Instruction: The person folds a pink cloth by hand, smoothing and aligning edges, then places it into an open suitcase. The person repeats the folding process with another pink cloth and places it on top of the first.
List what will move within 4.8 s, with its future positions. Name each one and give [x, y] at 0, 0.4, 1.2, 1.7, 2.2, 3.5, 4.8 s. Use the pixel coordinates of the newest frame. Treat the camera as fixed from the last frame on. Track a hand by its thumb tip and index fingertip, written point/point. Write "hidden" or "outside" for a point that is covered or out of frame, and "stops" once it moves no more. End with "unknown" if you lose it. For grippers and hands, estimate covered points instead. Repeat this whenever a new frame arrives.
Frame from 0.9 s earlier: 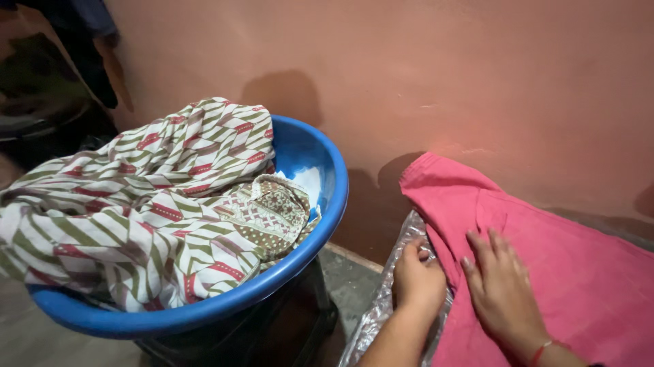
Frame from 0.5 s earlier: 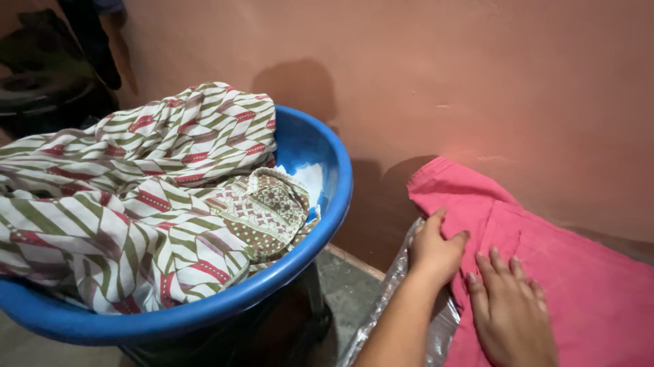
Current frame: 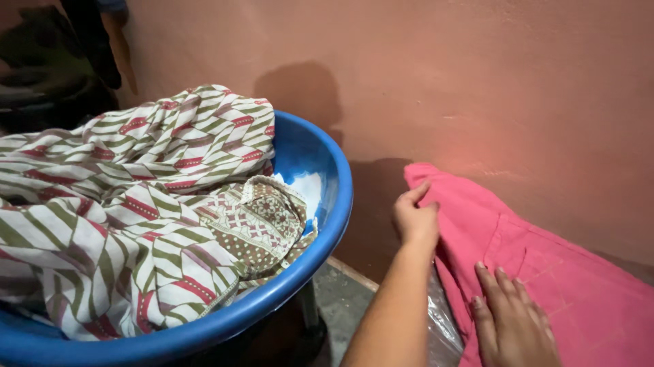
pink garment: [542, 280] [536, 281] [534, 319] [542, 322] [528, 324] [523, 331] [567, 308]
left hand: [439, 208]/[427, 184] [421, 208]/[388, 180] [454, 250]/[440, 237] [473, 226]/[475, 221] [375, 210]/[376, 205] [385, 214]/[385, 225] [397, 178]/[419, 153]
right hand: [476, 300]/[484, 264] [475, 301]/[484, 265] [562, 299]/[557, 290] [575, 303]/[565, 291] [576, 302]/[562, 298] [573, 290]/[556, 287] [635, 119]/[633, 130]

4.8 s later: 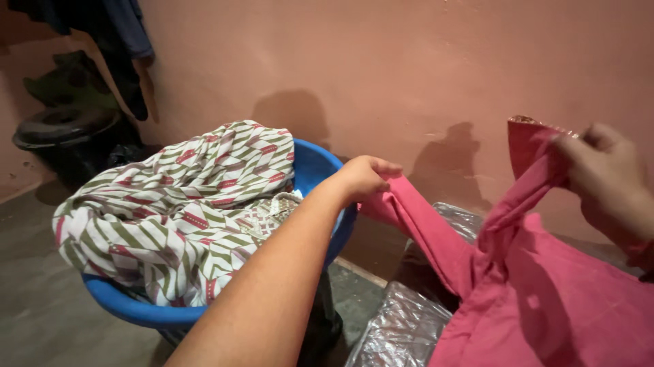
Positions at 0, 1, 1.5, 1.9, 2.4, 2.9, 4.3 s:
pink garment: [521, 285] [523, 290] [520, 291] [513, 291] [514, 316] [526, 303] [507, 318]
left hand: [387, 190]/[405, 170] [388, 202]/[408, 195] [375, 183]/[394, 156] [399, 153]/[398, 169] [394, 159]/[381, 177] [365, 180]/[371, 173] [405, 174]/[421, 147]
right hand: [556, 140]/[557, 147] [494, 168]/[493, 172] [515, 128]/[507, 136] [416, 169]/[404, 161] [449, 279]/[471, 287] [449, 295]/[461, 294] [538, 304]/[527, 292]

